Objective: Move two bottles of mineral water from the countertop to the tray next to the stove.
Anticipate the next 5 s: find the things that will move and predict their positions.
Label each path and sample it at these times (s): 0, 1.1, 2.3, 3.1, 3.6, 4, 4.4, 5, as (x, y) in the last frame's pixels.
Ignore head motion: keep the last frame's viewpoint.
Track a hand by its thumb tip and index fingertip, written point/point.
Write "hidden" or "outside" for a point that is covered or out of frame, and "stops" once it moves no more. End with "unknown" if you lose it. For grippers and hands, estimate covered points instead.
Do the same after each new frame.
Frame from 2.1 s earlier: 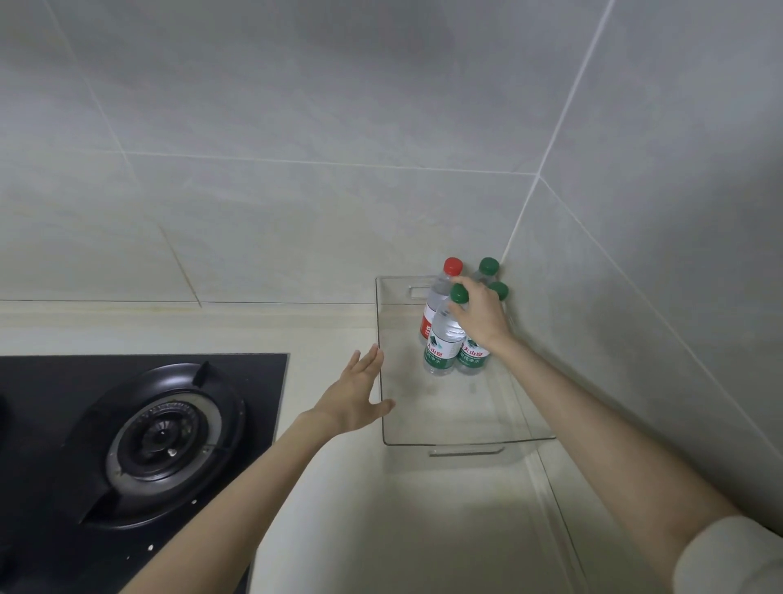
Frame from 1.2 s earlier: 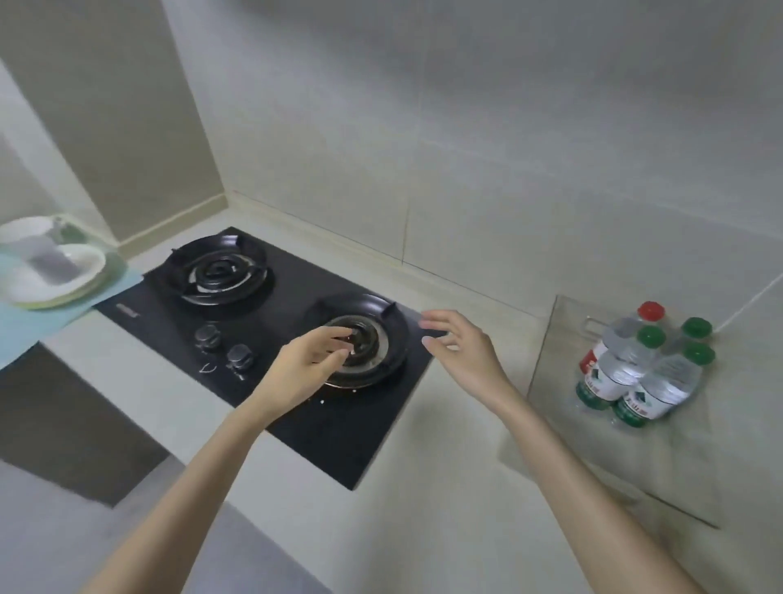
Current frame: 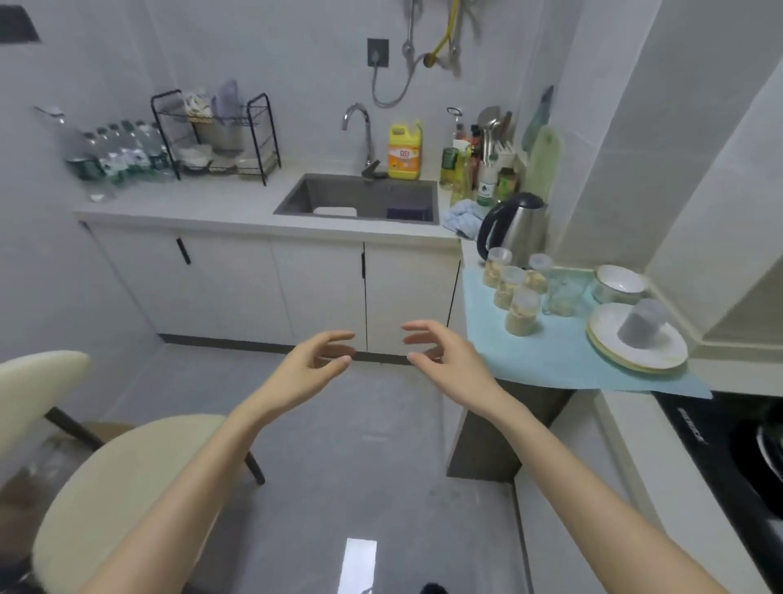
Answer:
green-capped water bottle: hidden (142, 153) (142, 153) (144, 153) (148, 158) (156, 160) (162, 169) (169, 172)
white-capped water bottle: hidden (156, 151) (156, 151) (156, 154) (167, 159) (180, 160) (186, 167) (194, 170)
left hand: (349, 357)/(357, 335) (191, 168)/(190, 161) (119, 117)/(116, 112) (136, 132)/(137, 124) (142, 138)/(140, 130) (150, 140)/(147, 130) (155, 157)/(151, 147) (165, 164)/(159, 155)
right hand: (410, 351)/(402, 326) (227, 158)/(218, 147) (145, 123)/(142, 117) (146, 133)/(143, 127) (155, 137)/(154, 132) (169, 140)/(165, 132) (167, 158)/(175, 145) (171, 162)/(187, 154)

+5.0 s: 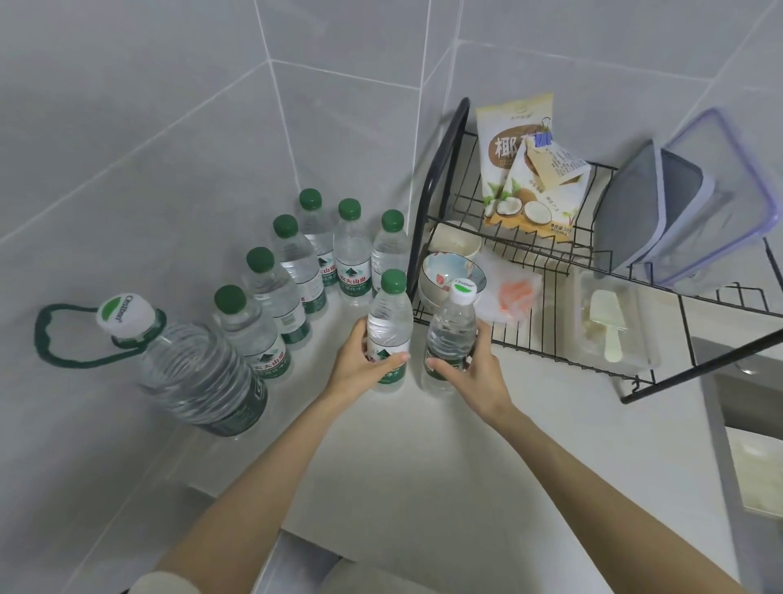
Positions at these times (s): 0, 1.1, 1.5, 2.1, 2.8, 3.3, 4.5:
green-capped water bottle: (390, 332) (416, 411) (493, 461) outside outside hidden hidden
white-capped water bottle: (450, 337) (501, 416) (581, 488) outside hidden hidden hidden
left hand: (406, 358)/(389, 323) (447, 434)/(423, 397) (534, 515)/(510, 453) outside unknown
right hand: (427, 363)/(459, 322) (499, 438)/(513, 395) (579, 522)/(603, 470) outside unknown

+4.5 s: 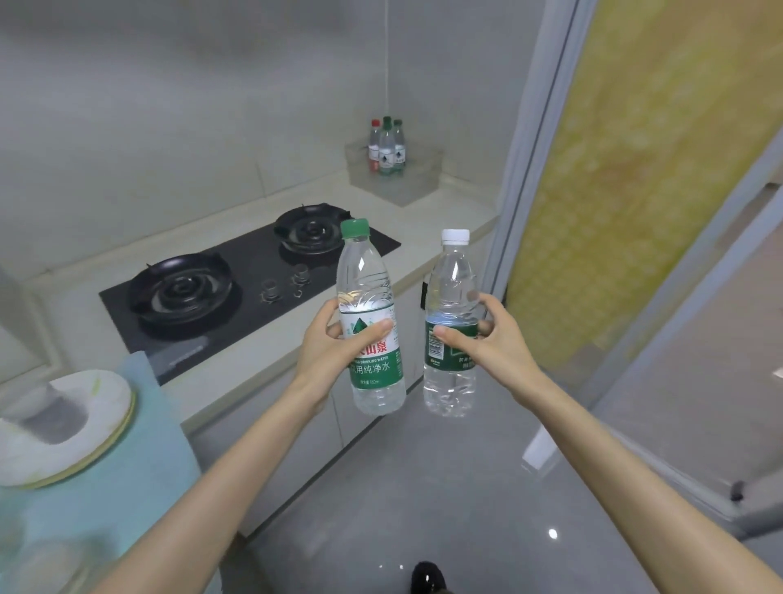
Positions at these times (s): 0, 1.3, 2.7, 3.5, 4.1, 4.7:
green-capped water bottle: (368, 320) (410, 112) (396, 158) (402, 155) (394, 151) (369, 143)
white-capped water bottle: (451, 325) (447, 119) (410, 152) (411, 159) stops
left hand: (389, 326)/(366, 297) (419, 113)/(405, 109) (407, 160)/(389, 154) (388, 156)/(375, 147) (390, 161)/(372, 153) (390, 161)/(372, 155)
right hand: (434, 332)/(455, 302) (443, 117)/(448, 112) (407, 159)/(410, 144) (405, 128)/(403, 117) (389, 134)/(384, 135) (365, 131)/(359, 129)

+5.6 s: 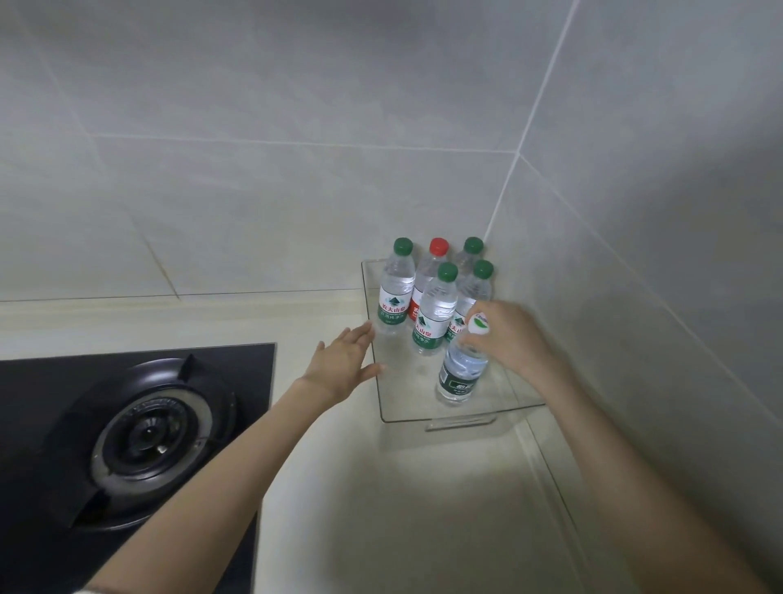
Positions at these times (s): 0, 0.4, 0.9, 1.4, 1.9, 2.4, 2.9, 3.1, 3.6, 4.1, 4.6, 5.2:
white-capped water bottle: (464, 361) (416, 334) (401, 313) (398, 322) (398, 322) hidden hidden hidden hidden hidden hidden hidden
left hand: (384, 365)/(372, 327) (383, 363)/(372, 327) (384, 363)/(372, 326) (380, 356)/(366, 321) (215, 440)/(211, 398) outside unknown
right hand: (463, 340)/(470, 325) (414, 314)/(417, 297) (398, 288)/(399, 271) (398, 296)/(389, 270) (249, 391)/(228, 363) outside unknown

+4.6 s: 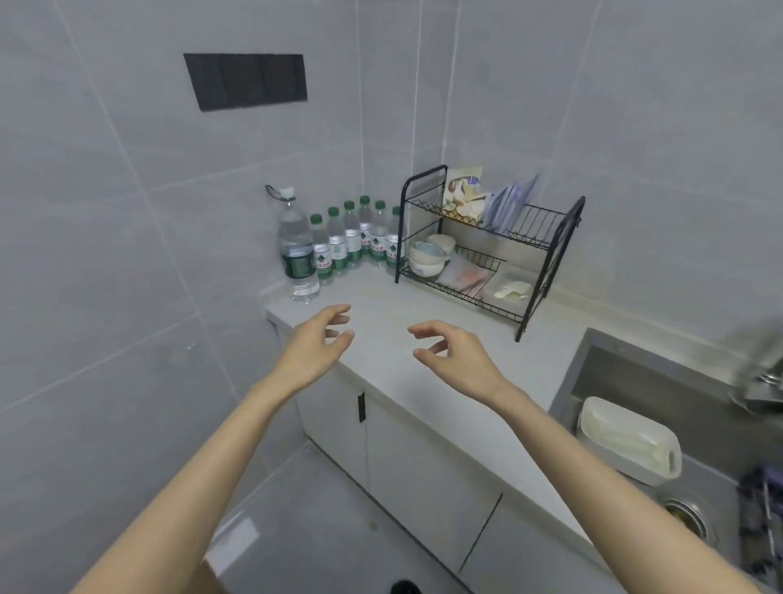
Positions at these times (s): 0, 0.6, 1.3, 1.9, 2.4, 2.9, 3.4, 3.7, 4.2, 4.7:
green-capped water bottle: (394, 240) (394, 240) (395, 237) (383, 236) (404, 264) (417, 273) stops
green-capped water bottle: (379, 233) (379, 233) (379, 233) (379, 233) (379, 233) (379, 233) (379, 233) (381, 236) (382, 236) (386, 262)
left hand: (351, 333)/(349, 307) (353, 219)/(354, 206) (400, 217)/(402, 208) (389, 215)/(391, 206) (414, 247)/(415, 232) (425, 256)/(427, 242) (386, 212)/(388, 197) (386, 211)/(384, 199) (384, 212)/(384, 204) (391, 233)/(391, 224)
right hand: (417, 350)/(408, 332) (389, 232)/(386, 221) (411, 204)/(411, 176) (410, 215)/(409, 190) (422, 263)/(426, 253) (434, 268)/(433, 258) (414, 240)/(412, 242) (417, 238)/(416, 240) (419, 239)/(418, 240) (414, 245)/(419, 239)

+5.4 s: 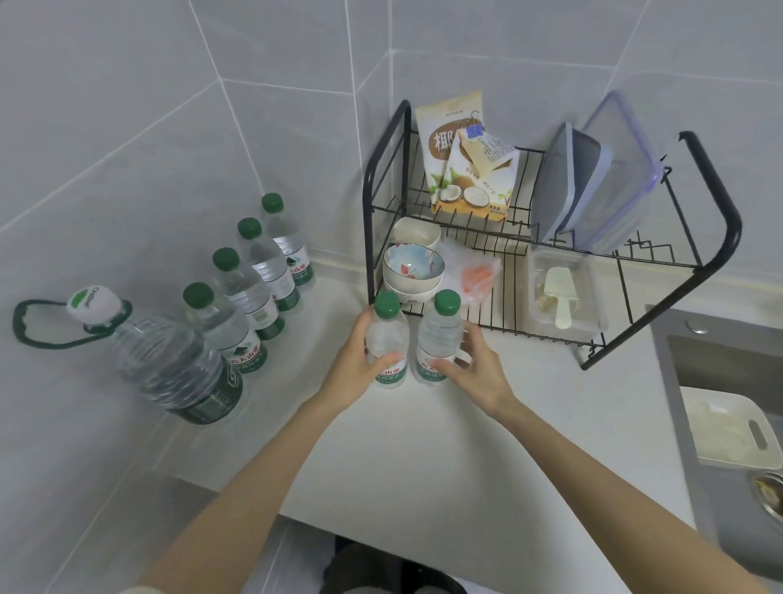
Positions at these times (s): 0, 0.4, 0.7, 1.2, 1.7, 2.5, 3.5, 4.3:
green-capped water bottle: (439, 339) (436, 329) (438, 335) (482, 391) (557, 476) outside hidden hidden
green-capped water bottle: (388, 340) (393, 334) (396, 339) (433, 373) (478, 436) outside hidden hidden
left hand: (403, 356)/(388, 313) (401, 365)/(391, 323) (408, 364)/(395, 327) (448, 394)/(432, 359) (493, 466)/(484, 411) outside unknown
right hand: (430, 363)/(446, 325) (421, 357)/(438, 321) (425, 350)/(440, 320) (469, 403)/(484, 367) (540, 482)/(570, 444) outside unknown

